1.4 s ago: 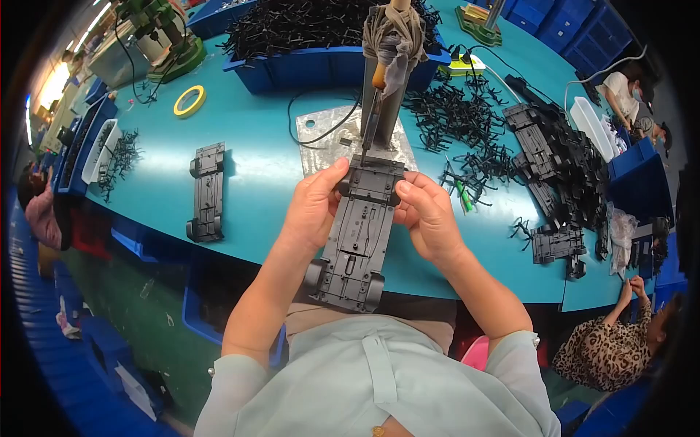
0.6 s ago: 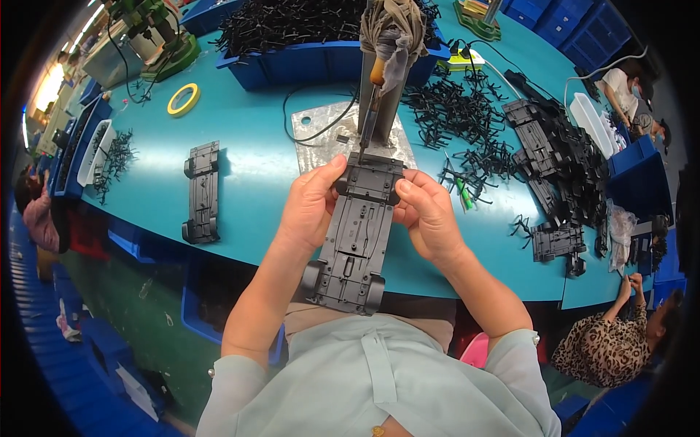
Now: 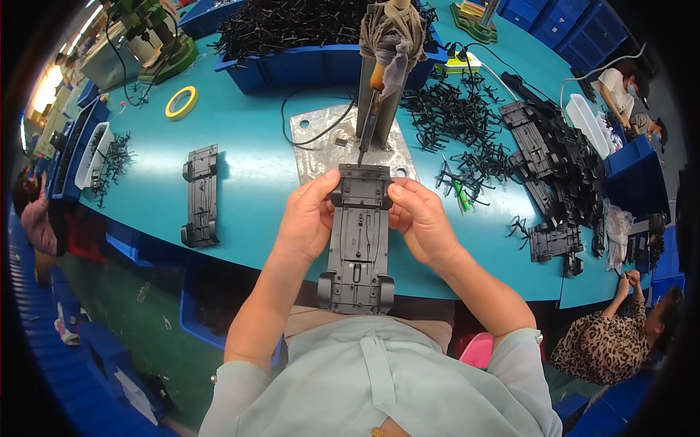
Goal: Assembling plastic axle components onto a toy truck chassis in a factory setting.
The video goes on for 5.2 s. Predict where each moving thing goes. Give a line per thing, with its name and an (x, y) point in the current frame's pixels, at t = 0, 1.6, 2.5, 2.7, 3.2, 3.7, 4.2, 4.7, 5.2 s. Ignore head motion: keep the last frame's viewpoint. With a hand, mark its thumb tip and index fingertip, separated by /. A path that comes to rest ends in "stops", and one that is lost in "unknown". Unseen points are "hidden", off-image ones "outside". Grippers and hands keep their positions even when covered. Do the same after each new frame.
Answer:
black toy truck chassis: (359, 237) (341, 233) (340, 231) (336, 239) (336, 277) (297, 284) (187, 175) stops
black toy truck chassis: (557, 243) (557, 243) (557, 243) (557, 243) (557, 243) (557, 243) (563, 249) (572, 241) (581, 239)
left hand: (332, 169)/(349, 178) (308, 162)/(329, 169) (307, 162)/(324, 170) (303, 178)/(323, 179) (319, 223)/(320, 235) (256, 196)/(266, 200) (154, 141)/(161, 147) (151, 162)/(145, 158) (378, 264)/(387, 251)
right hand: (394, 185)/(381, 185) (379, 175)/(364, 180) (377, 175)/(360, 180) (368, 189)/(352, 186) (349, 225)/(350, 231) (333, 234)/(329, 209) (548, 250)/(547, 240) (574, 251)/(572, 245) (594, 247)/(594, 237)

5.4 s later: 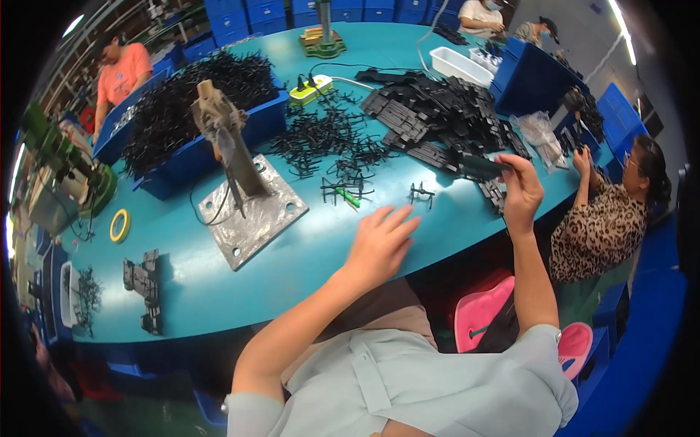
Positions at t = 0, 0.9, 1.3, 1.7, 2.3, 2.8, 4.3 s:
black toy truck chassis: (481, 167) (445, 193) (433, 194) (421, 202) (328, 273) (306, 281) (310, 255)
black plastic axle piece: (421, 194) (152, 304) (88, 303) hidden hidden hidden hidden
left hand: (407, 242)/(416, 219) (161, 312)/(157, 303) (92, 313)/(87, 305) (110, 290)/(106, 284) (331, 306)/(341, 298) (311, 312)/(321, 304) (337, 318)/(322, 286)
right hand: (507, 167)/(503, 156) (474, 172)/(476, 167) (463, 174)/(464, 168) (449, 179)/(449, 173) (377, 193)/(372, 180) (353, 164)/(356, 161) (369, 150)/(371, 155)

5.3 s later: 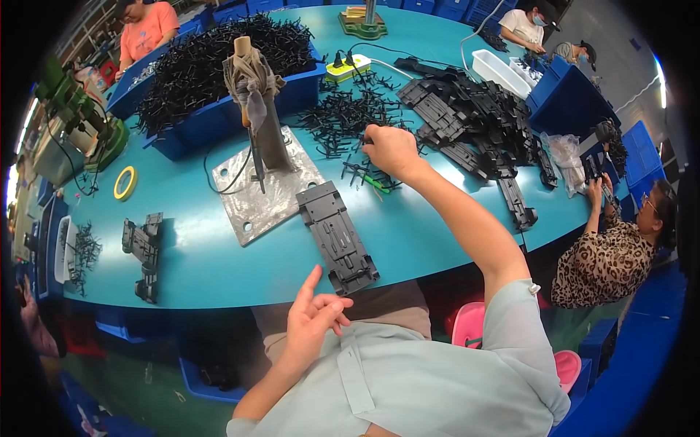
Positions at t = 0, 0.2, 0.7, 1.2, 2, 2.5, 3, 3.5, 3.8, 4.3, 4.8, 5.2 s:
bunch of black plastic axle pieces: (365, 141) (369, 133) (388, 169) (347, 253) (339, 277) (335, 280) (333, 282) (336, 284) (336, 285) (335, 270) (334, 275) (333, 275)
left hand: (339, 303)/(317, 271) (330, 303)/(318, 273) (335, 251)/(347, 233) (320, 224)/(356, 226) (321, 244)/(351, 240) (319, 249)/(348, 245) (318, 250)/(346, 247) (321, 252)/(348, 248) (316, 248)/(349, 245) (309, 239)/(340, 228) (316, 244)/(341, 236) (316, 245)/(342, 237)
right hand: (366, 150)/(369, 139) (371, 138)/(374, 130) (392, 163)/(385, 163) (366, 250)/(351, 239) (373, 124)/(376, 119) (390, 110)/(391, 107) (411, 99)/(406, 102) (414, 104)/(406, 106) (407, 130)/(399, 134) (368, 220)/(359, 208) (390, 145)/(397, 123) (418, 113)/(416, 116)

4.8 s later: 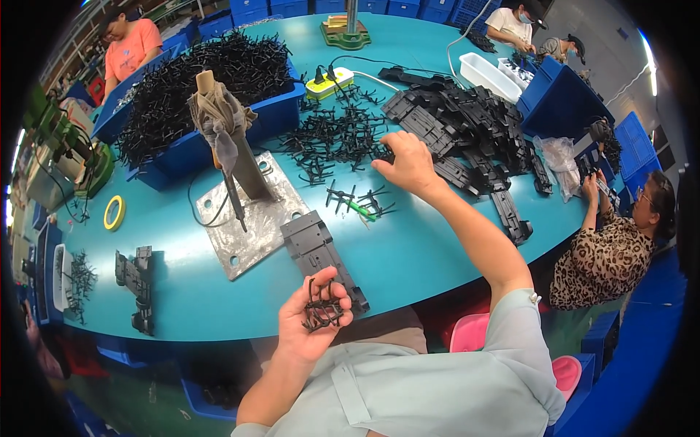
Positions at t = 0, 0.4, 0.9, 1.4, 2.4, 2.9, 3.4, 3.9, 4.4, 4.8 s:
right hand: (376, 165)/(383, 141) (404, 130)/(402, 132) (375, 156)/(376, 143) (393, 137)/(385, 134) (383, 127)/(388, 122) (383, 163)/(376, 145) (392, 142)/(393, 141) (393, 135)/(393, 143) (405, 133)/(399, 131) (407, 202)/(406, 194)

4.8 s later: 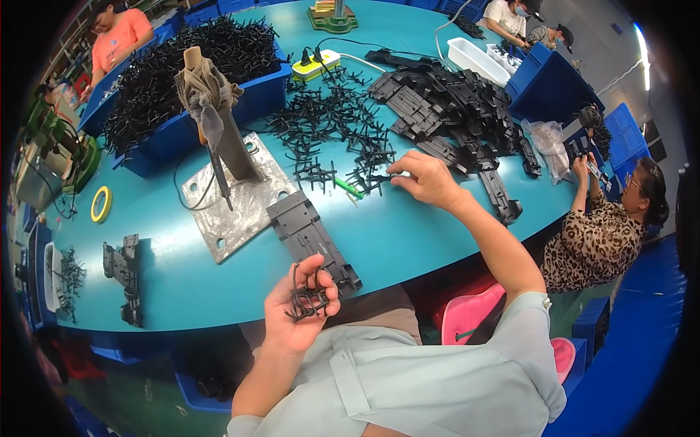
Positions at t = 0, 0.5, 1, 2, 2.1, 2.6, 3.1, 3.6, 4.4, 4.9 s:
bunch of black plastic axle pieces: (307, 299) (310, 299) (325, 283) (115, 327) (105, 323) (71, 289) (69, 282) stops
black plastic axle piece: hidden hidden hidden hidden hidden hidden hidden (392, 169) (371, 221) (384, 215)
left hand: (289, 267)/(317, 258) (289, 266)/(317, 257) (289, 252)/(323, 236) (97, 329)/(100, 317) (85, 321)/(91, 319) (71, 274)/(67, 297) (89, 267)/(71, 289) (85, 314)/(78, 315) (305, 320)/(308, 305) (295, 283)/(316, 246)
right hand: (395, 181)/(394, 173) (407, 157)/(403, 162) (348, 272)/(344, 267) (388, 187)/(388, 183) (388, 186)/(388, 182) (395, 183)/(396, 179) (398, 183)/(398, 181) (403, 171)/(401, 173) (383, 219)/(382, 211) (391, 222)/(388, 213)

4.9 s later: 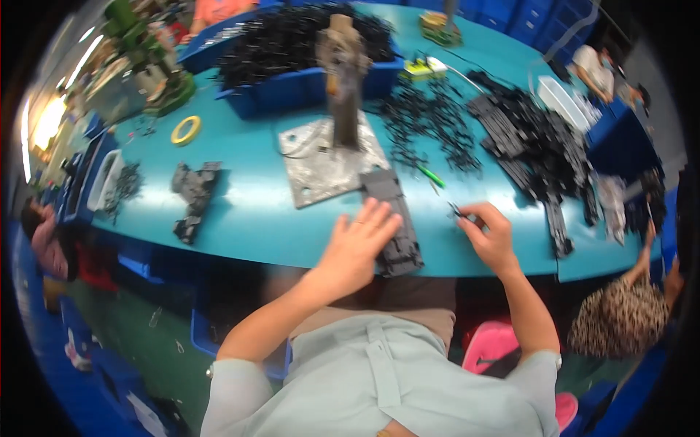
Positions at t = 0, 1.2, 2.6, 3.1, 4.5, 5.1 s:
black toy truck chassis: (392, 222) (406, 244) (393, 254) (397, 256) (398, 226) (419, 225)
black plastic axle piece: (459, 213) (433, 214) (393, 210) (399, 212) (407, 180) (430, 185)
left hand: (363, 247)/(395, 220) (390, 253)/(382, 238) (375, 277)/(378, 273) (380, 280)/(380, 276) (380, 260)/(374, 251) (383, 265)/(378, 257)
right hand: (464, 222)/(464, 212) (444, 224)/(445, 215) (399, 297)/(395, 288) (401, 299)/(396, 292) (408, 257)/(416, 246) (406, 255)/(408, 237)

